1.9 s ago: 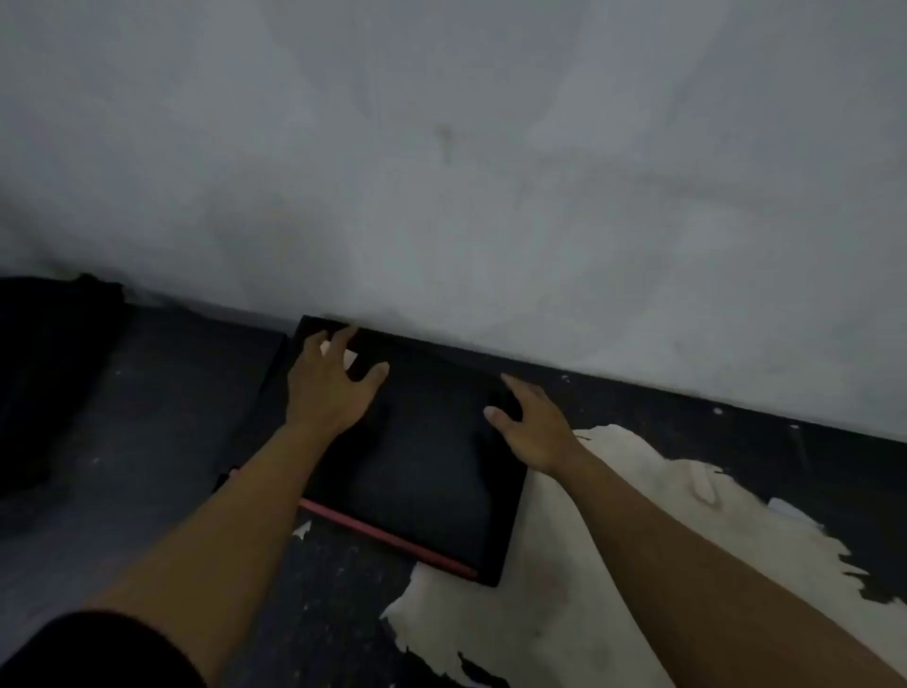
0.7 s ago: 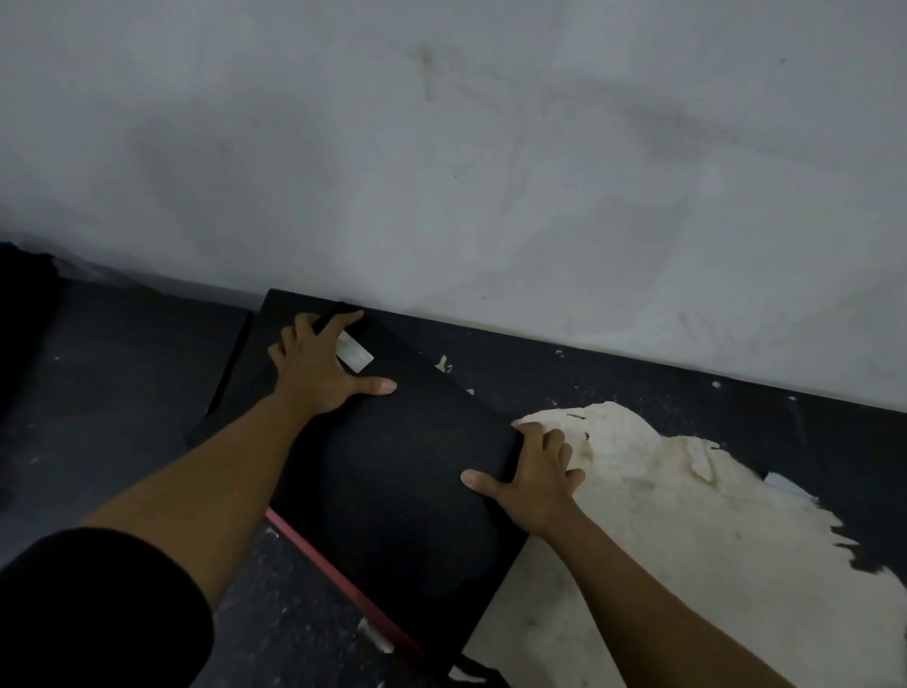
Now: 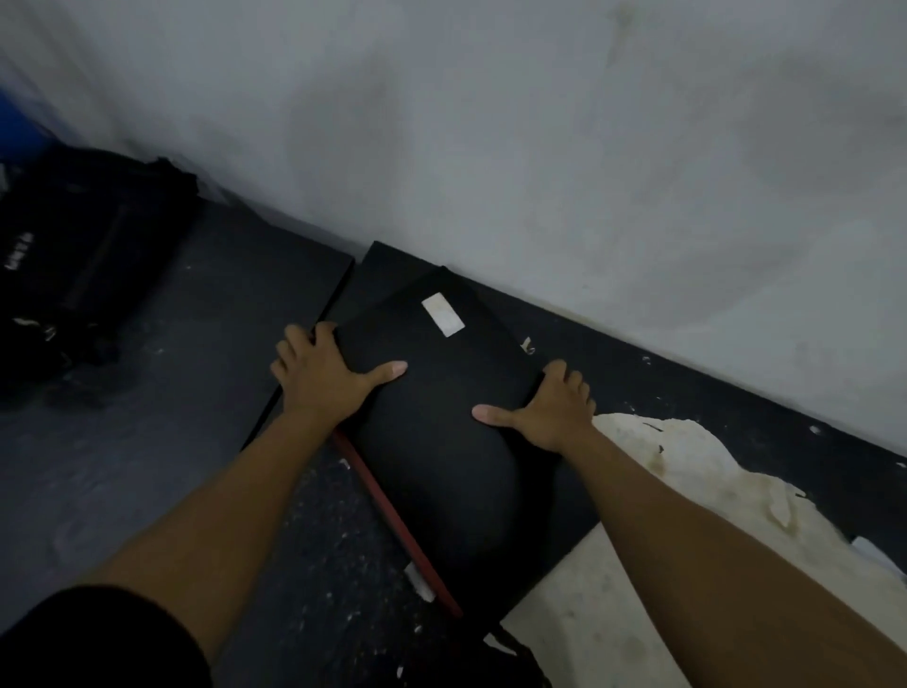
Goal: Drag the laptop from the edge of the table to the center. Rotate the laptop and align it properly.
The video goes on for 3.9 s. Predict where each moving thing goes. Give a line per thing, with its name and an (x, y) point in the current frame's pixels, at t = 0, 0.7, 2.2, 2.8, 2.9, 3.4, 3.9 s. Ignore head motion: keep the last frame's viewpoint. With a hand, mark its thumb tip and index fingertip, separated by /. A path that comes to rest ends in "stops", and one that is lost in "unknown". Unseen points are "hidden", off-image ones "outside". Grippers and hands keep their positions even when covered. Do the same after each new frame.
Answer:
black laptop with red trim: (456, 440) (450, 486) (485, 495) (526, 526) (538, 533) (603, 550) (612, 573)
left hand: (407, 360)/(332, 326) (403, 392)/(297, 379) (459, 399)/(413, 399) (500, 462)/(452, 398) (498, 480)/(459, 415) (555, 477)/(540, 409) (507, 535)/(449, 515)
right hand: (473, 407)/(546, 370) (431, 415)/(476, 331) (438, 343)/(466, 325) (536, 348)/(572, 347) (557, 357)/(587, 348) (661, 423)/(677, 369) (685, 453)/(707, 405)

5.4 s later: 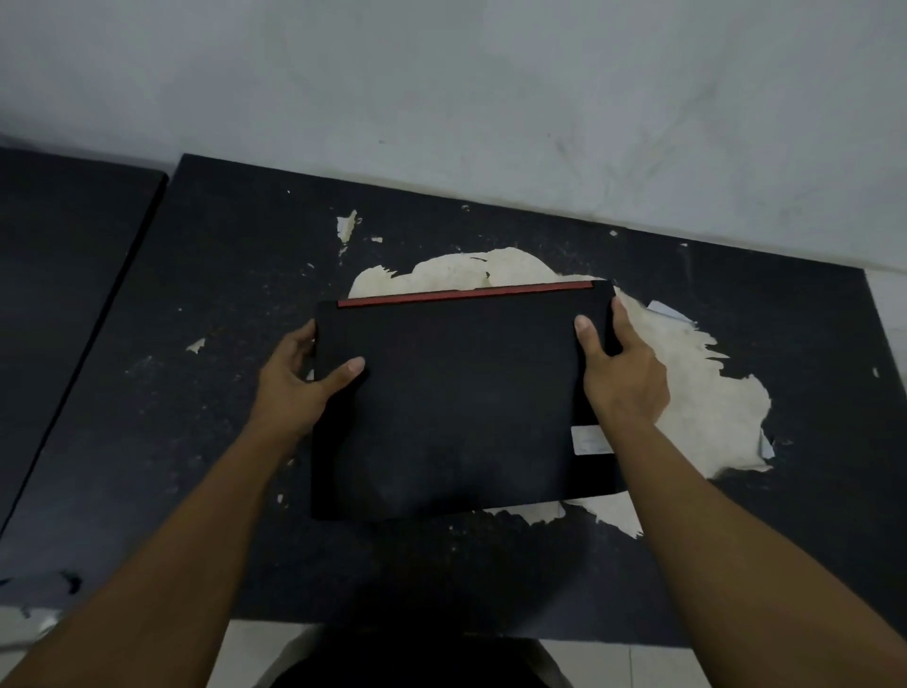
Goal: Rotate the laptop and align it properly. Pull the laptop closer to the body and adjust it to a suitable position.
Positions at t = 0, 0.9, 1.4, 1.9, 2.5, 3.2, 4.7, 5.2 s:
black laptop with red trim: (468, 400) (458, 390) (464, 457) (471, 501) (464, 506) (463, 532) (458, 604) (458, 620)
left hand: (362, 368)/(323, 331) (383, 350)/(345, 300) (377, 441)/(330, 374) (391, 491)/(342, 419) (399, 513)/(349, 441) (395, 637)/(363, 493) (379, 658)/(352, 572) outside/(354, 582)
right hand: (589, 312)/(621, 296) (552, 358)/(589, 330) (576, 437)/(620, 396) (583, 490)/(626, 448) (576, 485)/(621, 444) (583, 494)/(621, 458) (557, 669)/(581, 613) (430, 667)/(442, 593)

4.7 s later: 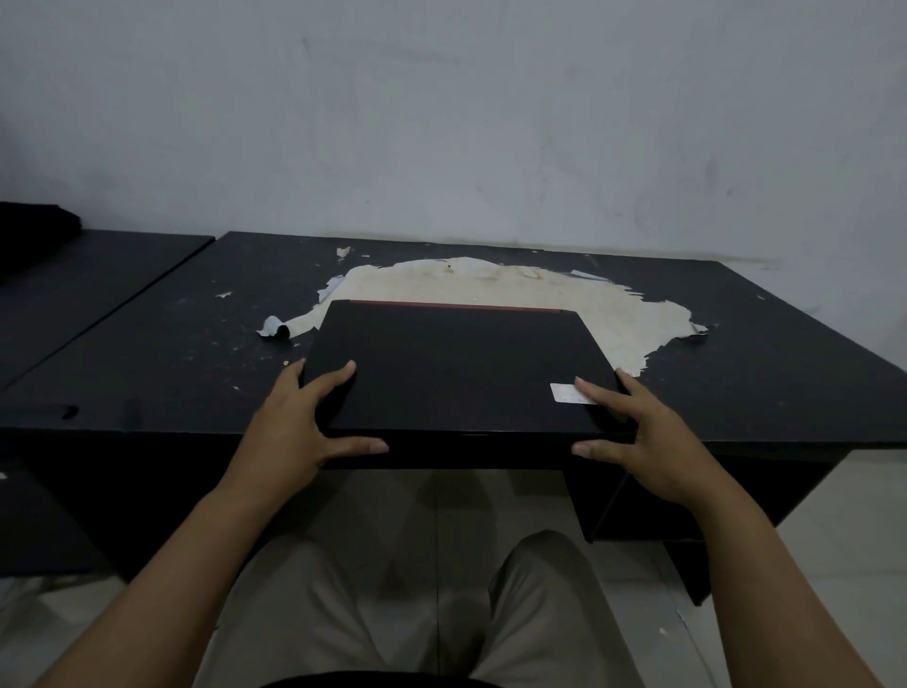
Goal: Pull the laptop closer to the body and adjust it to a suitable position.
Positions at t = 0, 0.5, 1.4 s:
left hand: (385, 447)/(356, 357) (399, 446)/(358, 356) (362, 446)/(271, 313)
right hand: (575, 453)/(574, 378) (439, 435)/(442, 380) (441, 420)/(445, 390)

